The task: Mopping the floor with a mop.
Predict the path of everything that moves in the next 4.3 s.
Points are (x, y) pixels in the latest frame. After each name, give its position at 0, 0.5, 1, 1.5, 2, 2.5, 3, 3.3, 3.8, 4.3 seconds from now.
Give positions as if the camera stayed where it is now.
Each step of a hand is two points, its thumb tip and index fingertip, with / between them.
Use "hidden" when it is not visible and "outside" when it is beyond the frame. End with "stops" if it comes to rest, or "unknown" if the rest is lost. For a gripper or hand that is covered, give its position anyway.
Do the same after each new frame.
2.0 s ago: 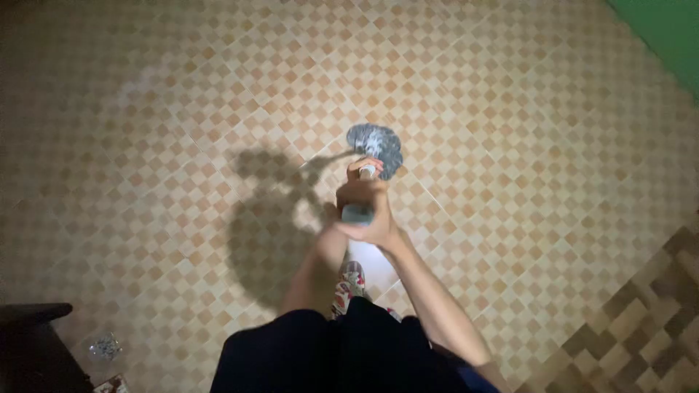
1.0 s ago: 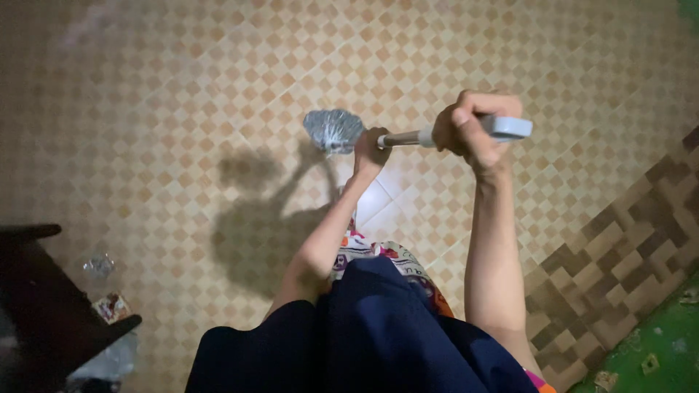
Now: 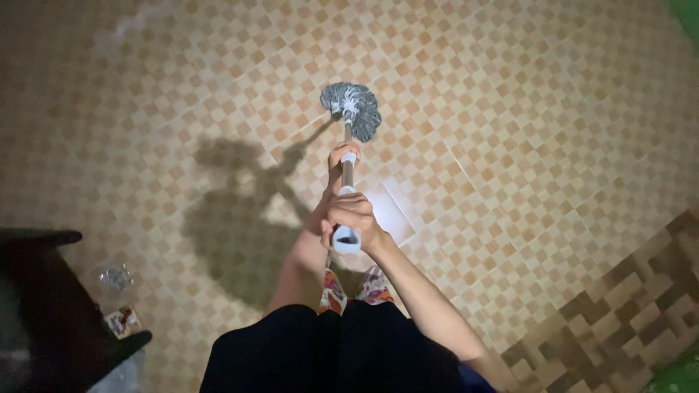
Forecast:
grey string mop with metal handle: (348, 160) (320, 90) (301, 126) (291, 285) (272, 237) (227, 117) (188, 87) (169, 191) (182, 262) (152, 184)
left hand: (361, 157)/(358, 157) (327, 122)/(327, 111) (321, 164)/(319, 149) (320, 255)/(314, 252) (298, 221)/(299, 222) (259, 125)/(261, 119) (231, 119)/(226, 109) (232, 196)/(223, 190) (229, 226)/(221, 232) (196, 166)/(190, 171)
right hand: (323, 218)/(338, 226) (280, 157)/(289, 156) (283, 198)/(294, 197) outside (246, 335)/(265, 336) (185, 191)/(192, 185) (154, 160)/(158, 159) (145, 265)/(158, 265) (124, 332)/(152, 338) (89, 240)/(108, 250)

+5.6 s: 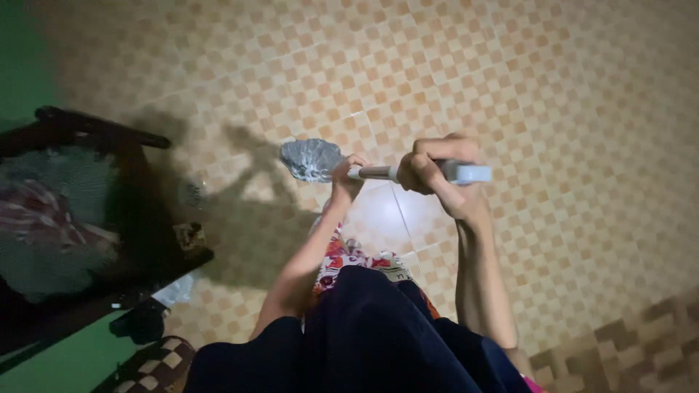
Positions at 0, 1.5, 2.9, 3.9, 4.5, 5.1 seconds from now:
grey string mop with metal handle: (358, 172) (325, 237) (215, 172) (208, 125) (157, 199) (124, 145)
left hand: (371, 167)/(365, 165) (349, 223)/(342, 221) (262, 169)/(257, 164) (253, 126)/(245, 124) (224, 178)/(218, 184) (181, 127)/(178, 126)
right hand: (424, 155)/(434, 178) (372, 281)/(388, 293) (157, 264)/(167, 262) (170, 189)/(175, 185) (48, 222)/(95, 216) (58, 244)/(54, 228)

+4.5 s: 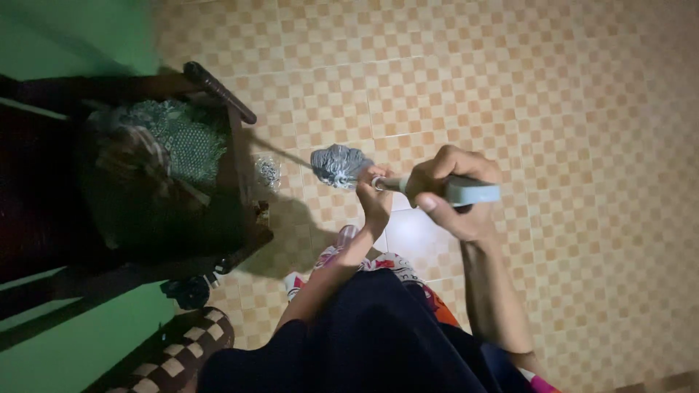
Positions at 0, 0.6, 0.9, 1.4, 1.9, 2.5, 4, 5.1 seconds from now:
grey string mop with metal handle: (381, 183) (324, 123) (353, 132) (422, 221) (569, 350) outside outside outside
left hand: (392, 173)/(385, 177) (340, 115)/(338, 113) (362, 131)/(362, 130) (421, 210)/(414, 206) (541, 321)/(536, 314) (564, 368)/(565, 362) outside outside
right hand: (413, 194)/(435, 196) (302, 207)/(308, 192) (357, 198)/(367, 192) (472, 298)/(485, 309) outside outside outside outside

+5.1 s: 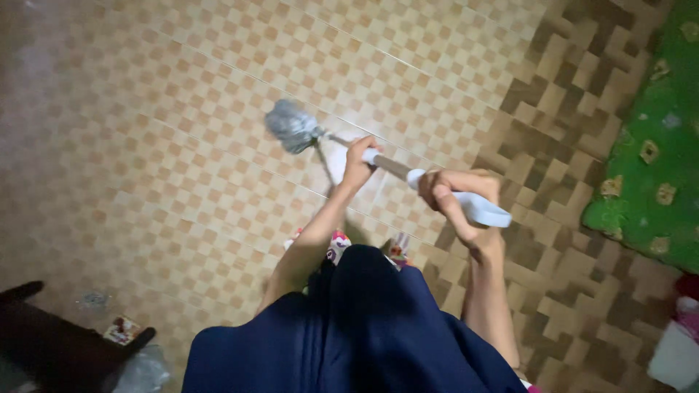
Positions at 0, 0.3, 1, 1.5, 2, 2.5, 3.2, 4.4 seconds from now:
grey string mop with metal handle: (372, 157) (491, 171) (467, 243) (377, 286) (494, 293) (605, 291) (529, 331) outside
left hand: (382, 153)/(376, 150) (485, 166)/(484, 166) (454, 224)/(459, 217) (374, 252)/(367, 254) (477, 256)/(471, 257) (578, 261)/(575, 259) (496, 295)/(495, 291) (675, 246)/(668, 239)
right hand: (436, 185)/(448, 207) (528, 226)/(540, 239) (537, 327)/(541, 332) (459, 341)/(461, 344) (620, 390)/outside (667, 379)/(665, 381) outside outside

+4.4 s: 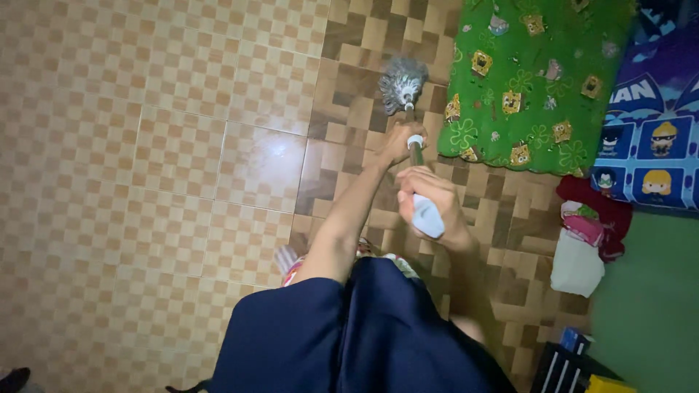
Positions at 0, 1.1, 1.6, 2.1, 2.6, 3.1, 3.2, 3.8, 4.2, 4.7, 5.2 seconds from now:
grey string mop with metal handle: (415, 143) (319, 170) (483, 97) (512, 64) (519, 158) (501, 191) (488, 182) (575, 287) (632, 322) (580, 333) (444, 354)
left hand: (426, 143)/(421, 138) (328, 162)/(319, 165) (468, 104)/(459, 107) (493, 71)/(488, 71) (500, 161)/(490, 158) (486, 178)/(494, 161) (473, 170)/(480, 160) (542, 262)/(548, 256) (594, 300)/(603, 293) (553, 308)/(552, 297) (425, 315)/(427, 307)
right hand: (399, 194)/(405, 196) (358, 181)/(375, 199) (519, 105)/(537, 122) (549, 62)/(557, 82) (627, 105)/(631, 134) (572, 222)/(569, 233) (540, 229)/(536, 238) (694, 353)/(694, 381) (693, 378)/outside outside outside

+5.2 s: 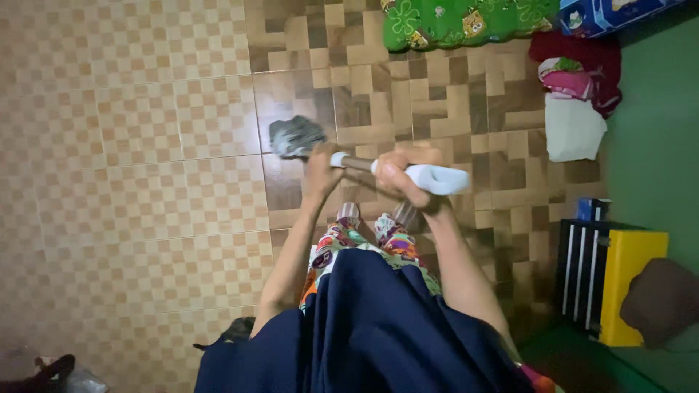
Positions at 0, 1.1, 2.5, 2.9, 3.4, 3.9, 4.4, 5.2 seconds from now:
grey string mop with metal handle: (340, 160) (591, 191) (339, 267) (371, 268) (329, 198) (189, 185) (163, 200) (177, 189)
left hand: (348, 161)/(347, 151) (575, 190)/(577, 185) (348, 233)/(343, 231) (395, 224)/(387, 221) (354, 185)/(358, 171) (229, 175)/(219, 165) (211, 184)/(197, 175) (228, 175)/(221, 158)
right hand: (387, 167)/(404, 182) (626, 228)/(624, 237) (392, 330)/(397, 331) (378, 377)/outside (300, 262)/(320, 277) (174, 234)/(194, 231) (152, 215)/(171, 228) (128, 262)/(144, 267)

